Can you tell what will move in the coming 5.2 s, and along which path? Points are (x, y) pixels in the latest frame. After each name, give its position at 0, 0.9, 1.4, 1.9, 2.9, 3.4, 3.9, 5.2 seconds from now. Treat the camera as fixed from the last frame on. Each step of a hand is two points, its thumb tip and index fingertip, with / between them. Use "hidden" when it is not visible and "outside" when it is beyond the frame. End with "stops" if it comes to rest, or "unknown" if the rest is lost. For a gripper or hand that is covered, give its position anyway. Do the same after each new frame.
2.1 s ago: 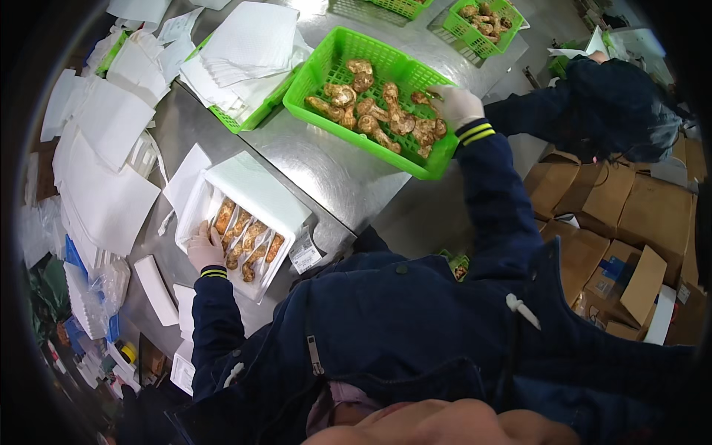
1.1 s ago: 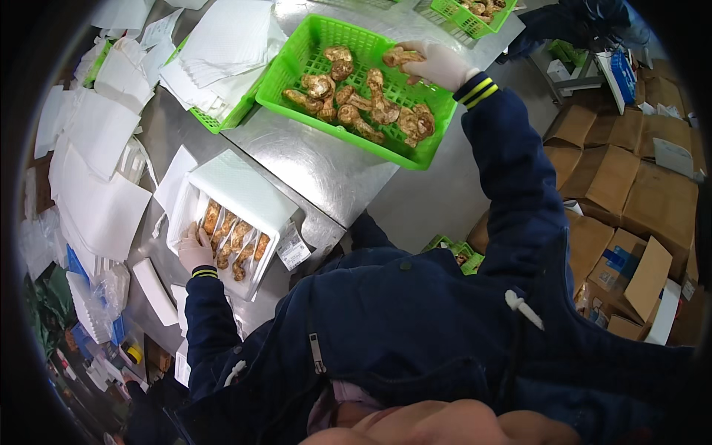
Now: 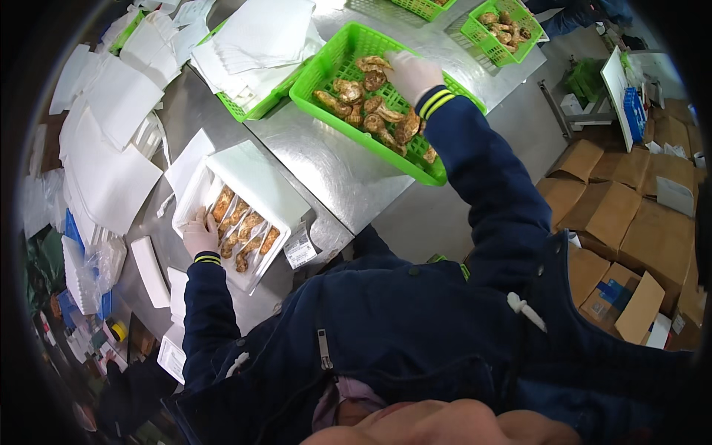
pleated white liner paper: (190, 162) (190, 162) (194, 178) (197, 173) (196, 172) (191, 161) stops
small brown matsutake mushroom: (375, 63) (429, 75) (223, 171) (222, 185) (213, 195) (213, 188) stops
left hand: (208, 216)/(202, 210) (211, 214)/(205, 208) (215, 212)/(212, 210) (219, 207)/(215, 208) (218, 210)/(213, 197) (212, 216)/(206, 198) stops
right hand: (393, 66)/(392, 62) (434, 78)/(431, 72) (229, 167)/(222, 159) (221, 175)/(223, 172) (224, 189)/(213, 186) (407, 117)/(406, 87) (421, 89)/(406, 69) (397, 78)/(396, 63)

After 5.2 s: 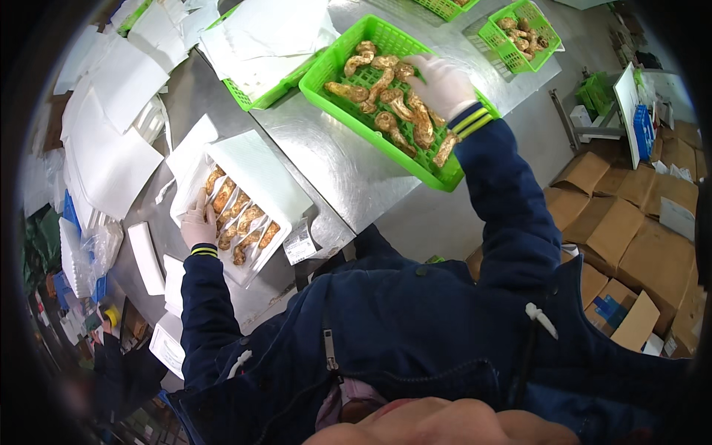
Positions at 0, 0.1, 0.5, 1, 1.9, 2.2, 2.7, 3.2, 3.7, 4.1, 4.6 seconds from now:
thick matsutake mushroom: hidden hidden hidden (431, 102) (443, 125) (442, 123) (410, 121) (399, 115) hidden hidden hidden
right hand: (410, 76)/(410, 60) (442, 87)/(443, 68) (432, 128)/(410, 120) (456, 103)/(457, 93) (444, 133)/(451, 104) (433, 124)/(451, 110) (423, 137)/(427, 127) (421, 108)/(397, 91) (437, 117)/(446, 76) (399, 98)/(405, 55) (384, 92)/(358, 55)

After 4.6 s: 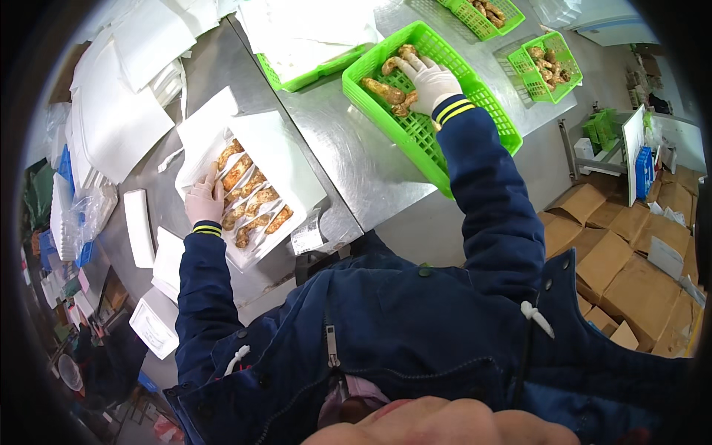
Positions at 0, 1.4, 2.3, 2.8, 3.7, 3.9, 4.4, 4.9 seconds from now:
pleated white liner paper: (208, 122) (201, 141) (210, 140) (210, 141) (216, 147) (218, 148) (211, 161) (208, 153)
left hand: (216, 183)/(215, 164) (195, 175)/(195, 163) (198, 180)/(198, 169) (196, 176)/(202, 182) (217, 173)/(216, 167) (215, 176)/(217, 175) (215, 184)/(209, 179) (216, 181)/(210, 176)
right hand: (415, 98)/(398, 57) (229, 101)/(233, 107) (239, 128)/(241, 123) (234, 131)/(227, 112) (243, 137)/(246, 136) (241, 149)/(243, 139) (230, 157)/(235, 156) (413, 57)/(402, 50)

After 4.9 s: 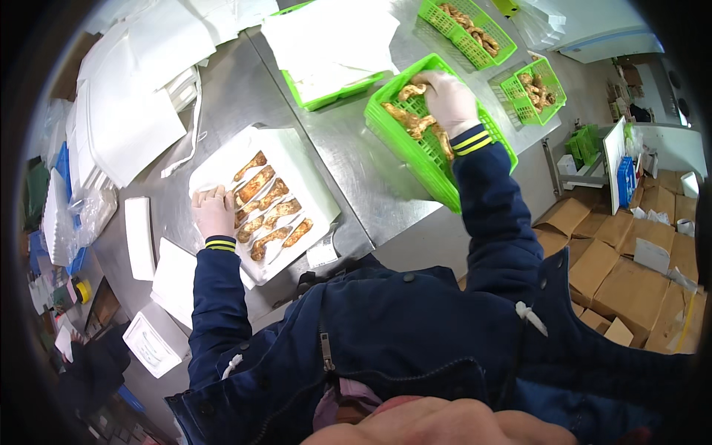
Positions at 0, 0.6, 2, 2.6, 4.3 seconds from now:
slender matsutake mushroom: (425, 122) (445, 122) (217, 186) (222, 178) (217, 187)
left hand: (228, 193)/(222, 188) (225, 194)/(217, 190) (233, 209)/(230, 204) (231, 199)/(220, 189) (204, 183)/(205, 181)
right hand: (428, 86)/(418, 79) (450, 126)/(453, 114) (232, 177)/(224, 175) (254, 161)/(242, 159) (245, 141)/(243, 136)

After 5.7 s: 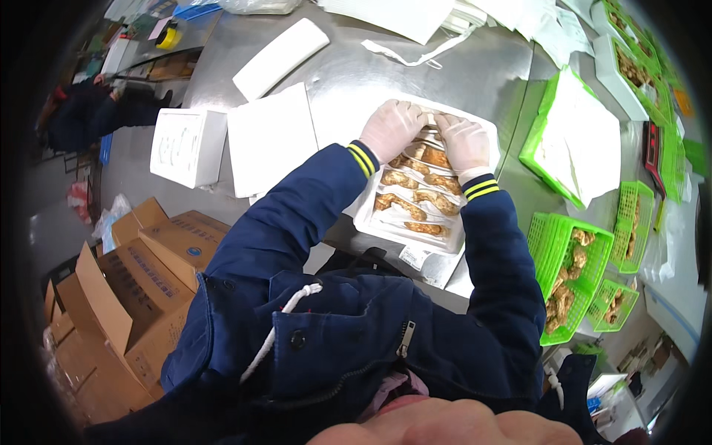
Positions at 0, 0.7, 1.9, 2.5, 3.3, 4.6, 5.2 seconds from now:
white foam packing box: (423, 180) (423, 180) (422, 176) (429, 202) (312, 234) stops
long white paper sheet: (273, 138) (273, 138) (273, 138) (273, 138) (262, 144) (272, 141) (291, 122)
left hand: (415, 129)/(419, 121) (412, 130)/(418, 115) (408, 126)/(410, 121) (363, 183)/(359, 160) (284, 153)/(265, 145) (276, 146)/(280, 144) (263, 151)/(260, 146)
right hand: (447, 132)/(442, 121) (451, 139)/(441, 119) (461, 133)/(449, 119) (475, 188)/(494, 165) (474, 205)/(508, 189) (286, 146)/(299, 139) (279, 56)/(295, 47)

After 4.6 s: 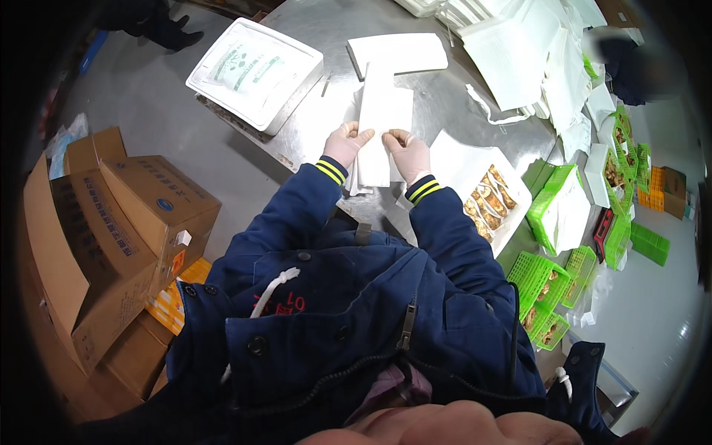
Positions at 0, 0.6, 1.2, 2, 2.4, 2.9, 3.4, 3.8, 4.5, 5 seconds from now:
long white paper sheet: (377, 125) (424, 125) (511, 79) (509, 148) (463, 201) (463, 215) (480, 202) (488, 213) (561, 212) (502, 209)
left hand: (370, 130)/(365, 128) (334, 124)/(326, 116) (399, 102)/(376, 84) (412, 120)/(421, 120) (431, 161)/(414, 156) (418, 161)/(408, 163) (429, 141)/(426, 155) (440, 166)/(425, 168) (430, 165)/(465, 173) (428, 184)/(431, 177)
right hand: (386, 136)/(391, 134) (478, 83)/(478, 80) unknown

